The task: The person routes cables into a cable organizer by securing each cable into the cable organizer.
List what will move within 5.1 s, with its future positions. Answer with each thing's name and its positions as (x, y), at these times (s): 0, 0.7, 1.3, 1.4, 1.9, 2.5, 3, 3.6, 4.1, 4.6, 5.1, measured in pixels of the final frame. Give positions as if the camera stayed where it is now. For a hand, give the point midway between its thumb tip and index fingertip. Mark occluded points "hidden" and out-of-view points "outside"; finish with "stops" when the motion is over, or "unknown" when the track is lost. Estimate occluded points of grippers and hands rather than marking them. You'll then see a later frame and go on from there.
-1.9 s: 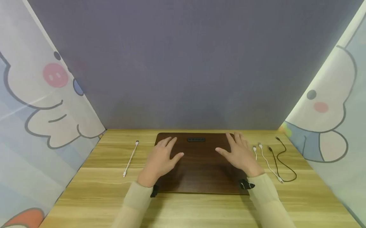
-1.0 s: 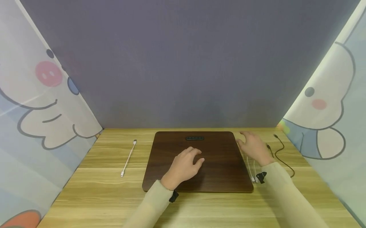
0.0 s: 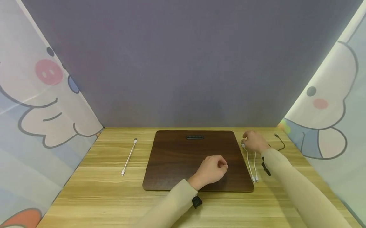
white USB cable: (248, 162) (249, 162) (247, 163) (247, 162) (248, 162) (248, 160) (243, 159) (230, 158) (220, 156) (209, 153) (201, 151)
left hand: (229, 170) (239, 170) (242, 172) (242, 172) (245, 170) (252, 165) (248, 165) (233, 165) (222, 163) (211, 160) (203, 157)
right hand: (245, 140) (248, 147) (247, 148) (245, 148) (244, 143) (243, 141) (240, 138) (230, 138) (219, 137) (208, 133) (201, 131)

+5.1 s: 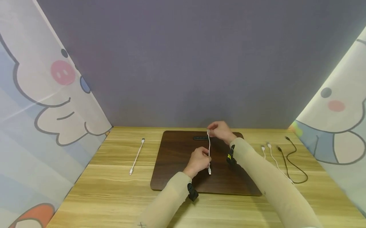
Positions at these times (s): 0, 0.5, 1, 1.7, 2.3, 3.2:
white USB cable: (209, 152) (204, 149) (201, 147) (199, 148) (199, 143) (200, 145)
left hand: (211, 158) (205, 155) (201, 153) (199, 158) (202, 158) (201, 161)
right hand: (208, 132) (203, 129) (200, 130) (199, 133) stops

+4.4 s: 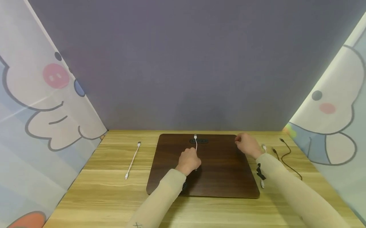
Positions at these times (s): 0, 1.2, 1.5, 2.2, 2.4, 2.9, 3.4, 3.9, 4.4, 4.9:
white USB cable: (262, 182) (261, 167) (264, 168) (261, 169) (259, 169) (256, 168) (253, 166) (251, 165) (244, 165) (237, 163)

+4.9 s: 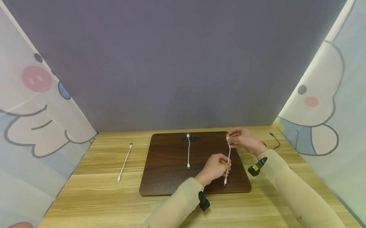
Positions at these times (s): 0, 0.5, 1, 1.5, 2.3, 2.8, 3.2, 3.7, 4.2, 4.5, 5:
white USB cable: (229, 159) (220, 157) (212, 153) (205, 148) (194, 145) stops
left hand: (233, 167) (225, 165) (215, 161) (207, 159) (196, 157) (195, 161) stops
right hand: (229, 139) (221, 136) (212, 132) (203, 127) (193, 127) (191, 132) (190, 133) stops

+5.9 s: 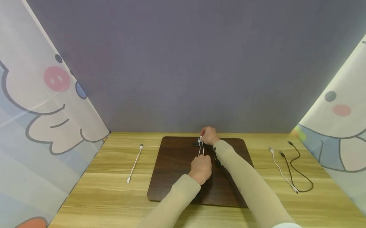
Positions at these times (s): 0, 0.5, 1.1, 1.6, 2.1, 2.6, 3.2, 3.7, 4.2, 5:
left hand: (208, 168) (208, 168) (208, 169) (206, 170) (206, 173) (206, 174) (207, 176) (206, 177) (206, 175) (206, 174)
right hand: (202, 139) (203, 139) (202, 139) (203, 139) (202, 140) (205, 139) (219, 142) (237, 145) (261, 146) (275, 155)

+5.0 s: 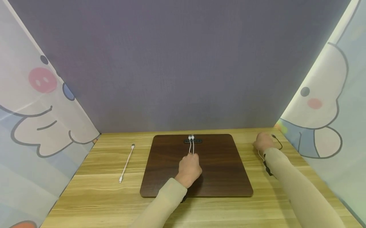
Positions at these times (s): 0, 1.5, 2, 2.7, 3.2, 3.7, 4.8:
white USB cable: (262, 158) (252, 164) (247, 162) (240, 159) (230, 157) (221, 156) (205, 149)
left hand: (197, 168) (222, 168) (237, 166) (244, 165) (235, 165) (225, 163) (207, 160)
right hand: (260, 147) (245, 142) (242, 141) (238, 140) (233, 137) (225, 135) (207, 128)

